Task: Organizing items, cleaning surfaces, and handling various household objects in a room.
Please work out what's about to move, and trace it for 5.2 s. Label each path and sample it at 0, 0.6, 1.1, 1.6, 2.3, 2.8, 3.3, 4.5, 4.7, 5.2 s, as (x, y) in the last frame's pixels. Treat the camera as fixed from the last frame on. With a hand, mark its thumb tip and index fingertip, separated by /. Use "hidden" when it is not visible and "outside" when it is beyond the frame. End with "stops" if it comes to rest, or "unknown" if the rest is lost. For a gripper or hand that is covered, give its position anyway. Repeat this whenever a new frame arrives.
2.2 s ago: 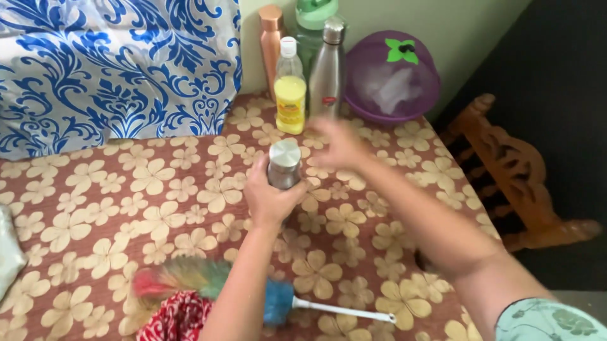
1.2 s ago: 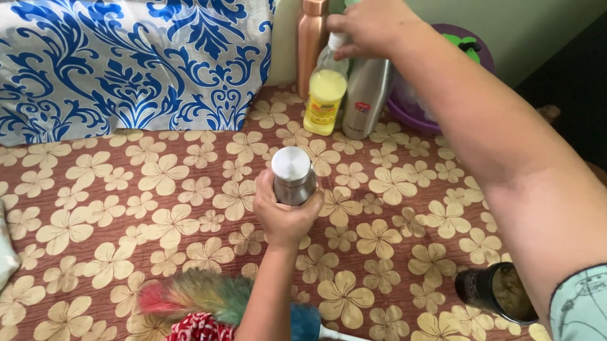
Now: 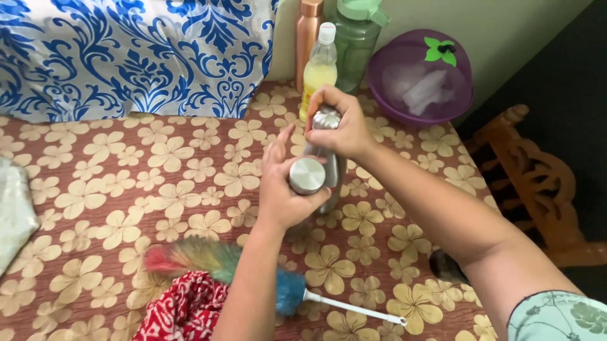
steel bottle with flat cap and strap: (307, 194) (316, 220) (314, 223) outside outside hidden hidden hidden hidden hidden
steel bottle with ribbed cap: (328, 159) (321, 168) (309, 173) (173, 323) hidden hidden hidden hidden hidden hidden
plastic bottle of yellow liquid: (320, 76) (318, 88) (321, 100) (295, 219) outside hidden hidden hidden hidden hidden
left hand: (323, 190)/(313, 165) (336, 221)/(349, 165) (333, 228)/(335, 190) outside/(187, 317) unknown
right hand: (308, 136)/(312, 117) (317, 54)/(333, 32) (315, 77)/(324, 67) (300, 188)/(307, 167) outside unknown

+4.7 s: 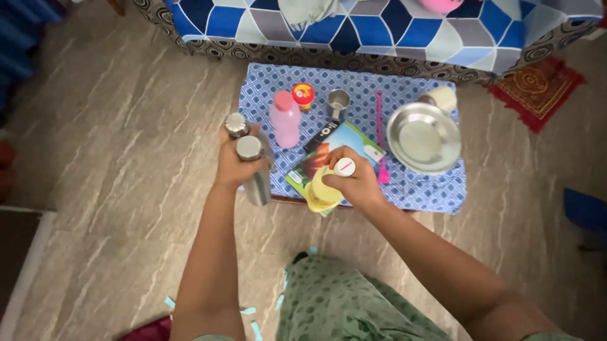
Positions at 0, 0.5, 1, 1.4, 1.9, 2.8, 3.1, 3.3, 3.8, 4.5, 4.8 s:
steel bottle with flat cap and strap: (254, 175) (295, 90) (339, 73) (343, 87) (294, 109) hidden hidden hidden hidden hidden hidden
steel bottle with ribbed cap: (254, 140) (301, 59) (359, 41) (366, 51) (366, 51) hidden hidden hidden hidden hidden hidden
plastic bottle of yellow liquid: (327, 187) (328, 109) (353, 102) (365, 105) (365, 105) hidden hidden hidden hidden hidden hidden
left hand: (265, 164)/(258, 130) (309, 92)/(316, 59) (345, 77)/(357, 58) (349, 91)/(355, 76) (301, 113)/(282, 81) (578, 262)/(585, 249) outside outside unknown
right hand: (325, 181)/(332, 168) (328, 110)/(336, 100) (349, 98)/(361, 88) (370, 119)/(388, 102) (359, 158)/(366, 149) outside outside outside unknown

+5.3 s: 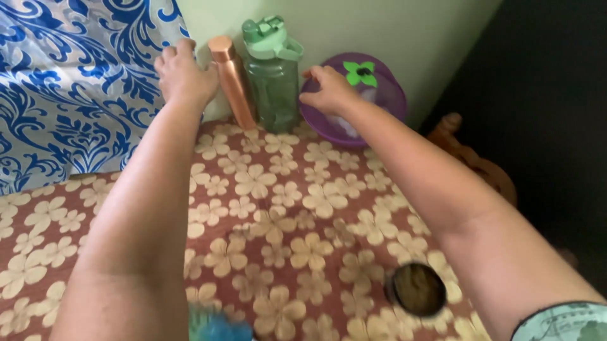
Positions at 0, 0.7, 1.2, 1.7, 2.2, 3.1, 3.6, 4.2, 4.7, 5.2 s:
copper bottle: (234, 85) (238, 111) (262, 206) (262, 246) (257, 248) (262, 273) outside outside hidden hidden
green water jug with handle: (274, 81) (275, 96) (307, 165) (305, 186) (285, 182) (294, 189) (229, 251) outside outside hidden
purple lidded basket with green flower: (355, 99) (355, 99) (355, 99) (355, 99) (358, 97) (298, 105) (181, 147) outside hidden hidden
left hand: (210, 66)/(187, 43) (235, 77)/(229, 58) (269, 163)/(275, 114) (301, 190)/(292, 154) (278, 202)/(260, 177) (281, 229)/(269, 194) outside unknown
right hand: (301, 98)/(305, 74) (284, 107)/(308, 91) (327, 172)/(339, 154) (360, 128)/(361, 98) (405, 116)/(402, 115) (320, 150)/(320, 149) (243, 192)/(240, 198) outside outside unknown

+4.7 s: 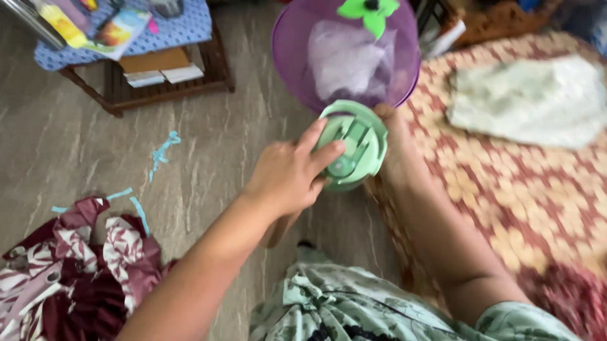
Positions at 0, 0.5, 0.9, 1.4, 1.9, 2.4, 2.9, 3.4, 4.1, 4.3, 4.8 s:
copper bottle: (283, 224) (213, 122) (185, 55) (197, 8) outside (104, 2) (91, 26) (88, 13) (78, 4) stops
green water jug with handle: (349, 149) (251, 60) outside outside outside outside outside outside outside stops
purple lidded basket with green flower: (346, 49) (256, 1) outside outside outside outside outside outside outside outside outside
left hand: (323, 182)/(345, 147) (245, 99)/(250, 67) (218, 40)/(222, 7) outside outside outside (96, 19)/(85, 0) (86, 11)/outside (83, 7)/outside (85, 8)/outside (82, 8)/outside
right hand: (373, 115)/(365, 118) (290, 61)/(286, 62) (265, 15)/(261, 15) outside outside outside (108, 11)/(105, 14) (136, 6)/(137, 6) outside (169, 2)/(168, 4) outside

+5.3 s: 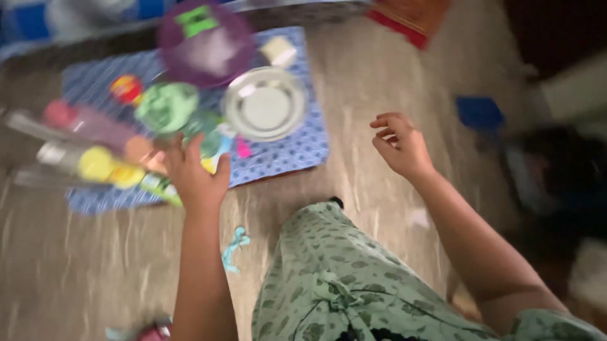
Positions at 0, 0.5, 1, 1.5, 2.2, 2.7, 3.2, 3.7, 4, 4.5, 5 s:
left hand: (228, 157)/(203, 135) (411, 215)/(413, 191) (567, 334)/(590, 314) outside outside outside outside outside outside outside outside
right hand: (378, 139)/(377, 126) outside outside outside outside outside outside outside outside outside outside

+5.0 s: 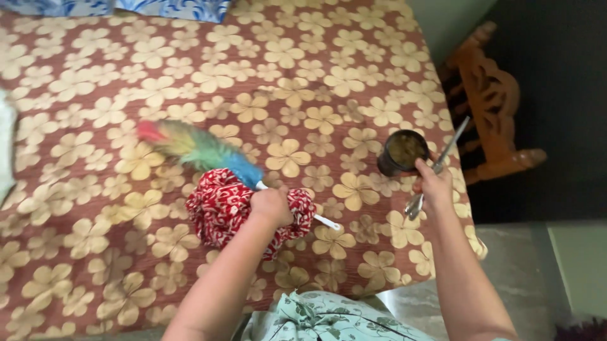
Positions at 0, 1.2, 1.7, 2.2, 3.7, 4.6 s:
red and white patterned cloth: (242, 210) outside outside outside outside outside
rainbow feather duster: (237, 170) outside outside outside outside hidden
silver scissors: (437, 169) (39, 302) outside outside outside outside
black cup: (402, 153) (39, 301) outside outside outside outside
left hand: (286, 215)/(281, 195) outside outside outside outside outside
right hand: (419, 161)/(427, 154) (66, 285)/(65, 266) outside outside outside outside

